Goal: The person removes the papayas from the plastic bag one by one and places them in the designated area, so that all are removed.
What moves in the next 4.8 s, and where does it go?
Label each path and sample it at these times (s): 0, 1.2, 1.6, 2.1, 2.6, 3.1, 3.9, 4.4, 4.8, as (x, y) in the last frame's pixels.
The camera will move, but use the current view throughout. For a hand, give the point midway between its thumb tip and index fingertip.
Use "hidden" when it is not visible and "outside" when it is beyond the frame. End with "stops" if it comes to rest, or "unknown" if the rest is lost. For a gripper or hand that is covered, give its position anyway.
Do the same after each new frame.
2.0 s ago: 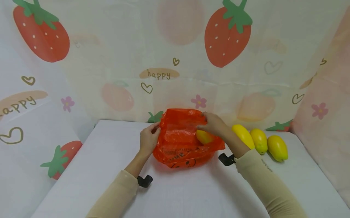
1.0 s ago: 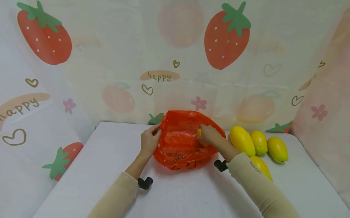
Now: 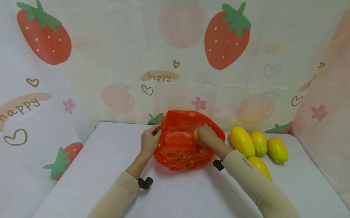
yellow papaya: (201, 137) (198, 140) (198, 139) (198, 136) (199, 132) (202, 129) (207, 124) (217, 123) (225, 123)
right hand: (195, 133) (192, 136) (191, 135) (193, 131) (194, 128) (197, 125) (203, 121) (211, 119) (218, 118)

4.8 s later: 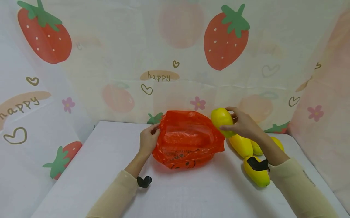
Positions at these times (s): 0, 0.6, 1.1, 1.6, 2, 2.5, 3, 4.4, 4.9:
yellow papaya: (224, 122) (233, 122) (242, 124) (257, 131) (267, 140) (276, 148) (283, 157) (278, 172) (277, 171)
right hand: (217, 118) (225, 117) (234, 118) (247, 125) (257, 132) (266, 140) (272, 147) (266, 162) (265, 160)

